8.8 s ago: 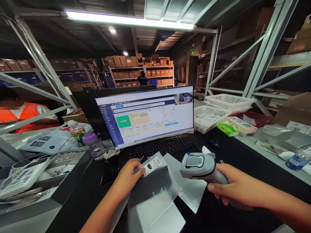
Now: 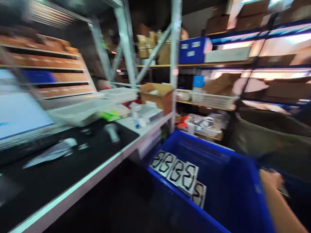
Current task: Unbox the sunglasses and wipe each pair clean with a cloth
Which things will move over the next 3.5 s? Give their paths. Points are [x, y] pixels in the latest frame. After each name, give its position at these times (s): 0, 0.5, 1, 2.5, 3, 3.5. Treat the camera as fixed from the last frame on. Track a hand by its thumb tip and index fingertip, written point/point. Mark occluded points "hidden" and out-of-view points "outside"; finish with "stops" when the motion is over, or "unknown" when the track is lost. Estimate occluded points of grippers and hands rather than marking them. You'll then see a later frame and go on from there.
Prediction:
silver box: hidden outside outside [212, 144] [214, 153] [215, 163]
silver box: hidden outside outside hidden hidden [199, 164]

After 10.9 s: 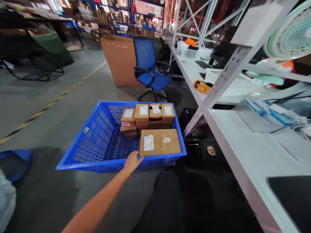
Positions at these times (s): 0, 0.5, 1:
left hand: [143, 157]/[141, 154] [147, 146]/[146, 145] [143, 144]/[144, 145]

